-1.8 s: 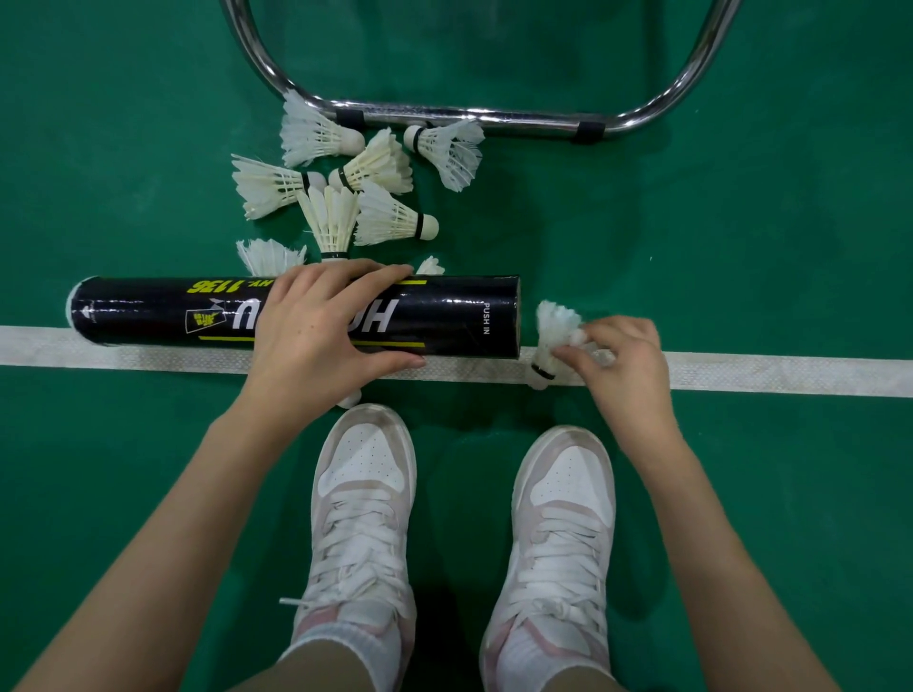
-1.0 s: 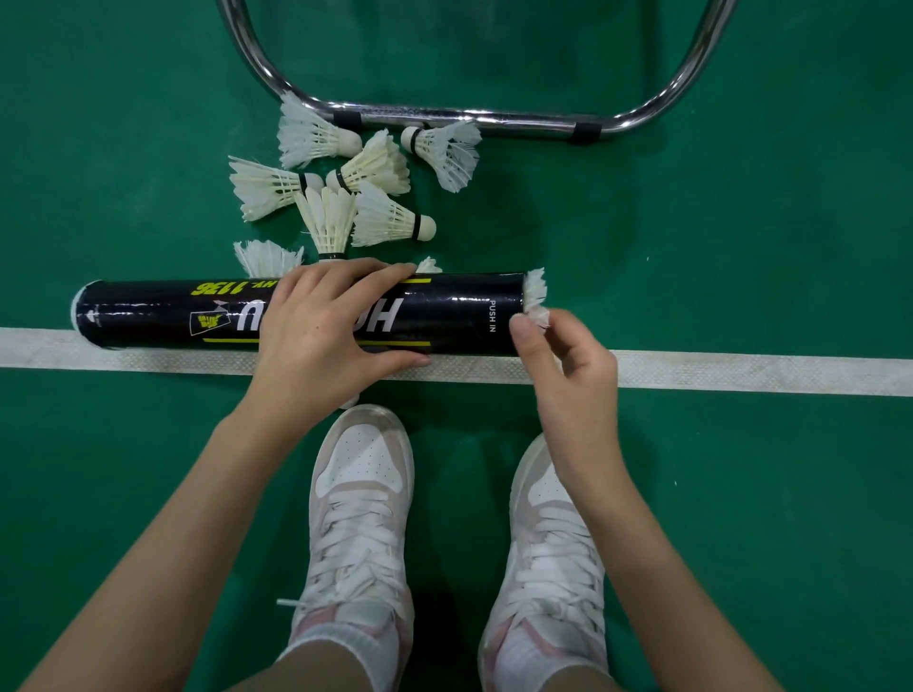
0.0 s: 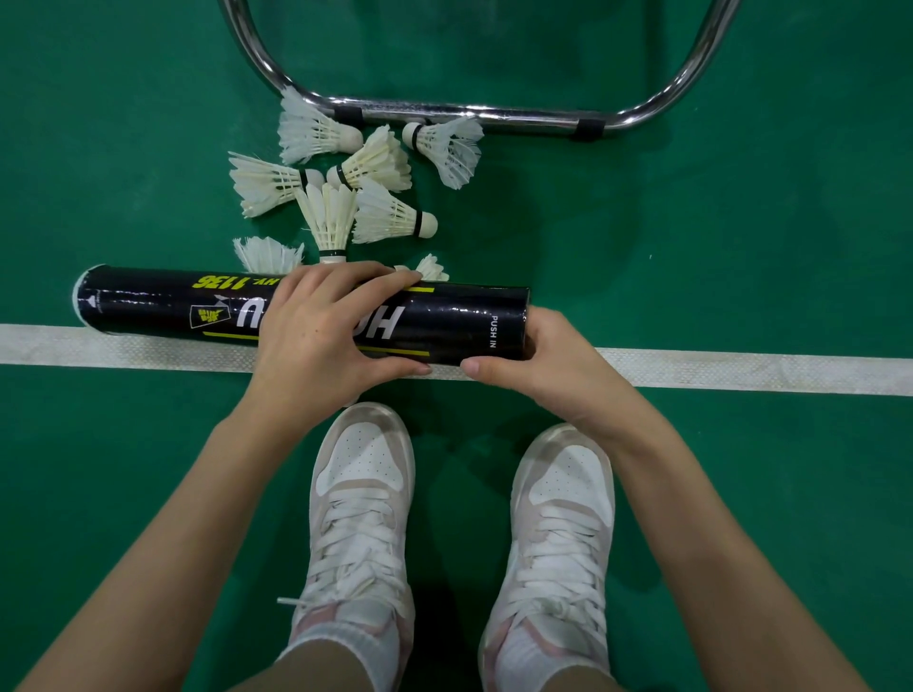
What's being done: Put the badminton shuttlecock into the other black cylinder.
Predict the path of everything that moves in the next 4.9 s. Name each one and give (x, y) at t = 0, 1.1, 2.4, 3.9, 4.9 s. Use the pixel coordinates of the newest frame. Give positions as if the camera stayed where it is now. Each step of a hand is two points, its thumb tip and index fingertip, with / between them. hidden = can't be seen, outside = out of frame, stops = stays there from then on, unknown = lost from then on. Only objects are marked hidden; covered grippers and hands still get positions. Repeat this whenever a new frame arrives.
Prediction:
black shuttlecock tube: (301, 312) (240, 312) (234, 315) (270, 316) (273, 318)
white shuttlecock: (428, 271) (428, 271) (515, 286) hidden hidden
left hand: (428, 359)/(412, 272) (373, 352)/(355, 272) (370, 352)/(352, 269) (406, 357)/(384, 270) (406, 357)/(386, 272)
right hand: (460, 363)/(448, 315) (460, 285)/(448, 269) (555, 281)/(548, 279) (439, 350)/(437, 299) (449, 359)/(435, 308)

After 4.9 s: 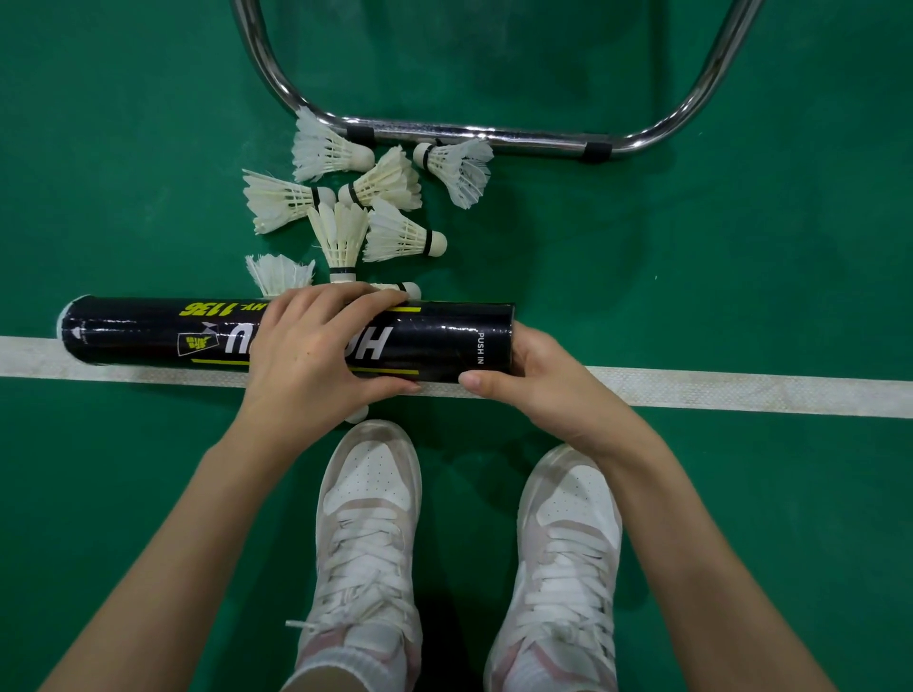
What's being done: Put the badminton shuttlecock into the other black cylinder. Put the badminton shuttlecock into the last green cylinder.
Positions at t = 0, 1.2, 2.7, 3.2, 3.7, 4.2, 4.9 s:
black shuttlecock tube: (287, 337) (221, 212) hidden hidden hidden hidden hidden
left hand: (419, 377)/(399, 291) (448, 252)/(421, 91) unknown
right hand: (461, 379)/(447, 328) (563, 222)/(576, 143) unknown

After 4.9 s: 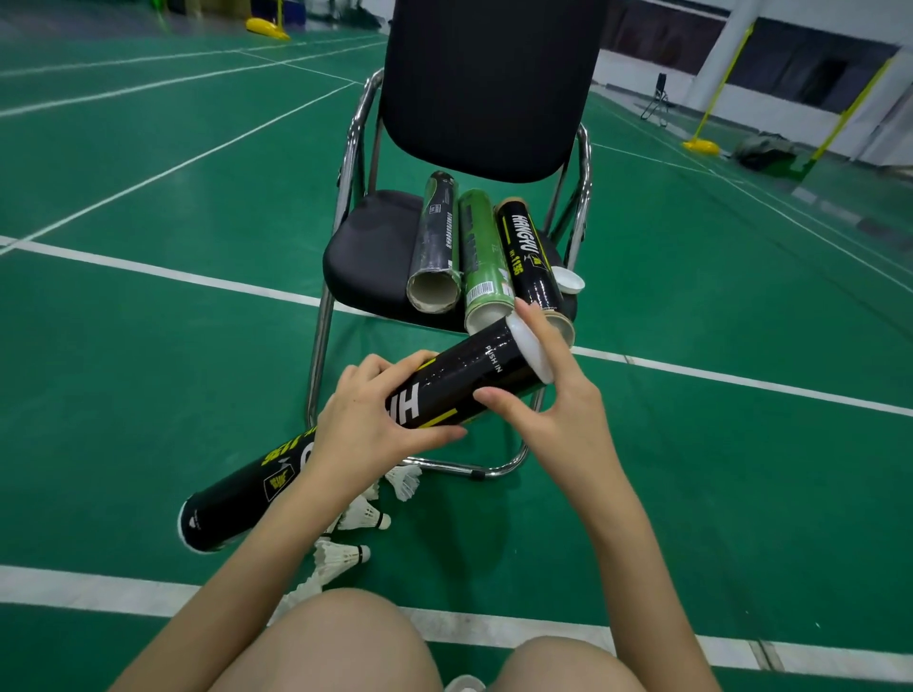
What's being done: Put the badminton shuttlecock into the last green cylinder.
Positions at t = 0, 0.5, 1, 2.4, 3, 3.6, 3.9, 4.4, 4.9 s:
black shuttlecock tube: (365, 435) (366, 446) (442, 458) (443, 509) (360, 387) (420, 56) (386, 212) (376, 225) (385, 224)
white plastic tube lid: (529, 347) (520, 342) (504, 325) (460, 350) (450, 214) (424, 2) (385, 208) (364, 269) (372, 281)
left hand: (465, 430)/(439, 348) (471, 434)/(441, 357) (491, 436)/(446, 332) (478, 453)/(443, 343) (455, 364)/(434, 195) (446, 86)/outside (397, 193)/(402, 152) (360, 253)/(387, 236) (372, 272)/(390, 262)
right hand: (473, 392)/(510, 298) (477, 379)/(498, 297) (474, 378)/(524, 318) (445, 419)/(481, 347) (424, 283)/(452, 196) (396, 149)/(478, 10) (385, 249)/(412, 160) (451, 289)/(462, 244) (445, 281)/(441, 252)

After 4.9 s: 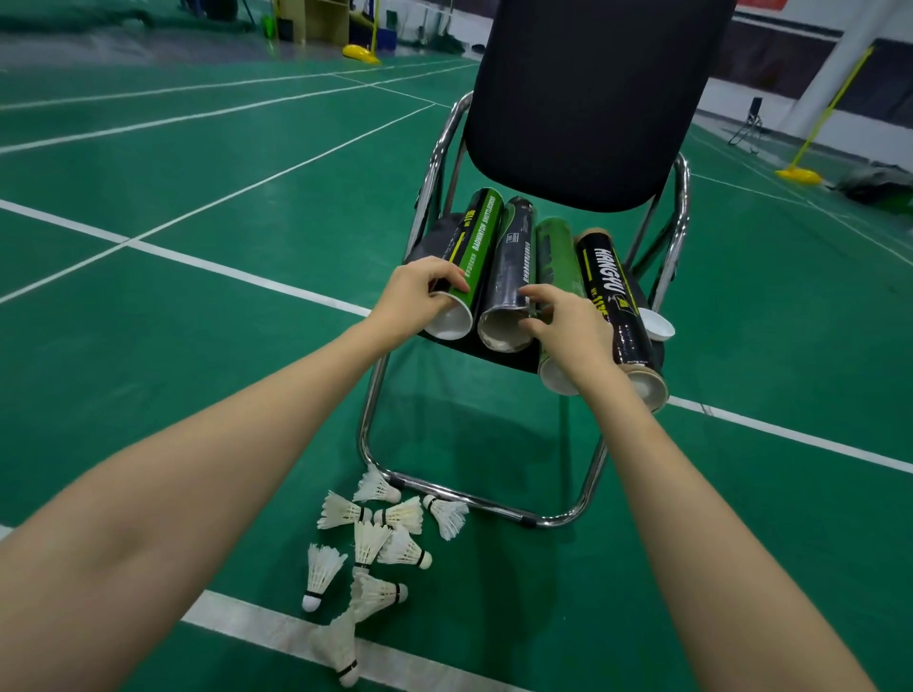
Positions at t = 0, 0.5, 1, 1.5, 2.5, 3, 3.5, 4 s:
green and grey shuttlecock tube: (509, 274) (515, 263) (566, 260) (656, 235) (406, 472) (344, 585) (330, 595) (323, 595)
left hand: (444, 303)/(465, 294) (477, 322)/(476, 281) (566, 327)/(572, 241) (615, 314)/(620, 191) (491, 519)/(534, 426) (434, 614)/(461, 530) (419, 615)/(439, 544) (406, 615)/(425, 540)
right hand: (521, 318)/(519, 287) (542, 297)/(524, 272) (600, 298)/(594, 255) (660, 294)/(683, 235) (537, 486)/(542, 446) (466, 574)/(462, 542) (443, 578)/(439, 556) (454, 546)/(447, 526)

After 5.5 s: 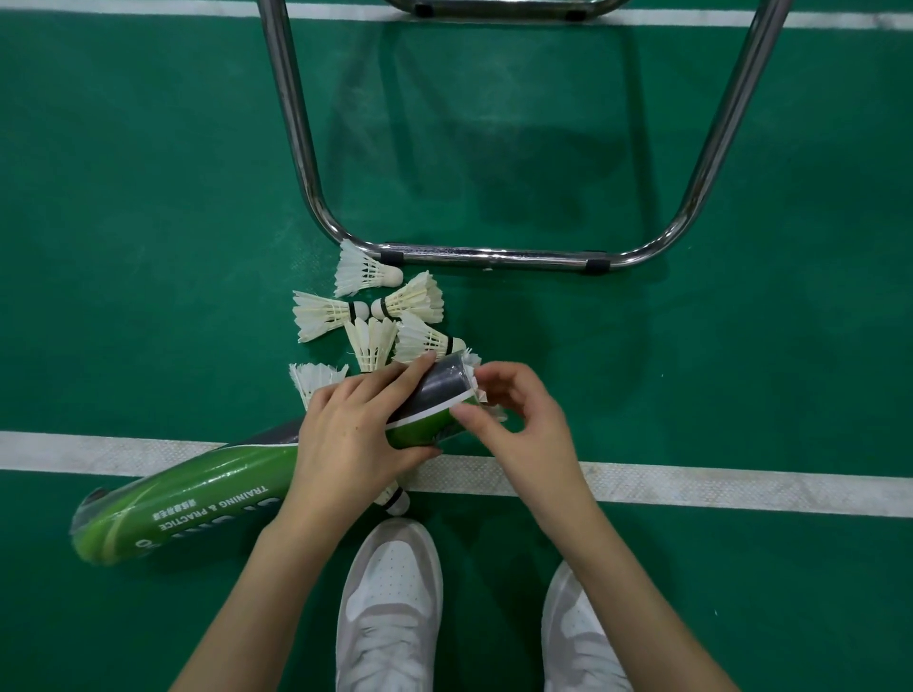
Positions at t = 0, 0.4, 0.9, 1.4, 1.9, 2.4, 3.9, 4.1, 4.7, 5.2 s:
green and grey shuttlecock tube: (274, 464) (272, 466) (271, 469) (259, 468) (206, 464) (197, 456) (224, 491) (233, 493) (262, 495) (299, 490)
white shuttlecock: (392, 498) (392, 498) (392, 498) (392, 498) (392, 498) (364, 481) (430, 440) (435, 433) hidden hidden
left hand: (434, 456)/(423, 353) (429, 459)/(420, 359) (436, 451)/(421, 359) (422, 460)/(409, 363) (363, 445)/(343, 347) (356, 433)/(332, 333) (389, 496)/(384, 394) (398, 500)/(394, 398) (431, 500)/(428, 409) (414, 513)/(407, 414)
right hand: (451, 403)/(467, 376) (439, 426)/(439, 400) (433, 435)/(422, 398) (429, 437)/(419, 398) (428, 452)/(429, 420) (369, 478)/(345, 441) (442, 448)/(452, 445) (431, 462)/(446, 453) (433, 481)/(438, 452) (470, 469)/(472, 437)

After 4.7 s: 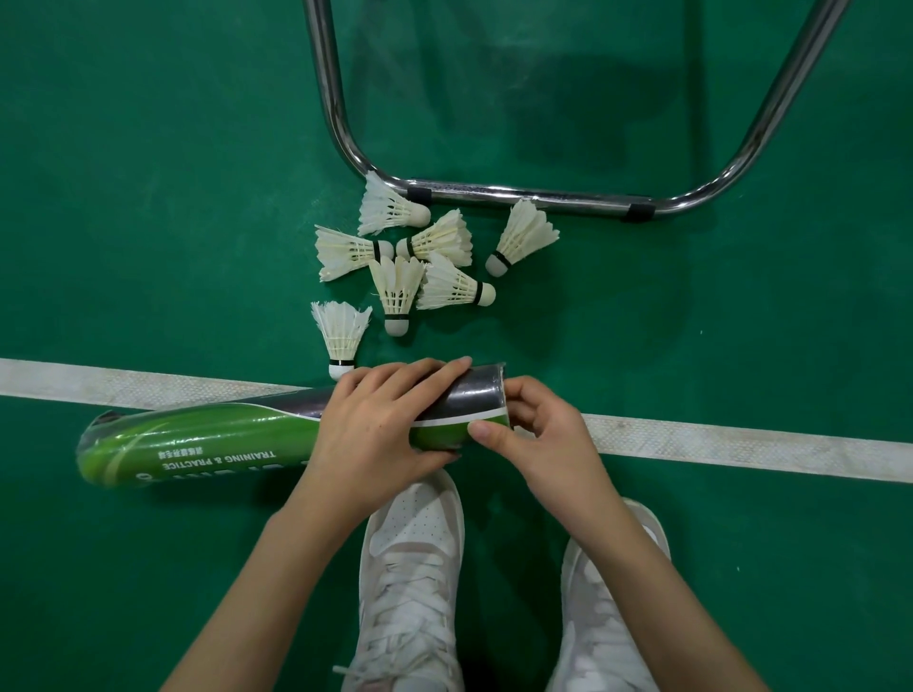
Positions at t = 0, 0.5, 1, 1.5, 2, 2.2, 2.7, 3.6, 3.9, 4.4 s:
green and grey shuttlecock tube: (292, 429) (328, 427) (329, 427) (329, 416) (333, 415) (332, 416) stops
white shuttlecock: (522, 235) (522, 235) (522, 235) (522, 235) (522, 235) (517, 258) (573, 275) (565, 371) (562, 371) hidden
left hand: (462, 443)/(461, 352) (444, 456)/(438, 358) (439, 456)/(440, 357) (443, 433)/(433, 341) (446, 429)/(437, 337) (446, 433)/(437, 341) (445, 434)/(435, 342) (446, 435)/(436, 343) (446, 441)/(437, 348) (441, 450)/(437, 356)
right hand: (467, 424)/(474, 394) (505, 414)/(509, 381) (504, 412)/(493, 371) (553, 330)/(553, 316) (535, 263)/(554, 224) (518, 275)/(530, 253) (579, 286)/(576, 276) (508, 399)/(532, 367) (497, 407)/(526, 371) (495, 416)/(491, 385)

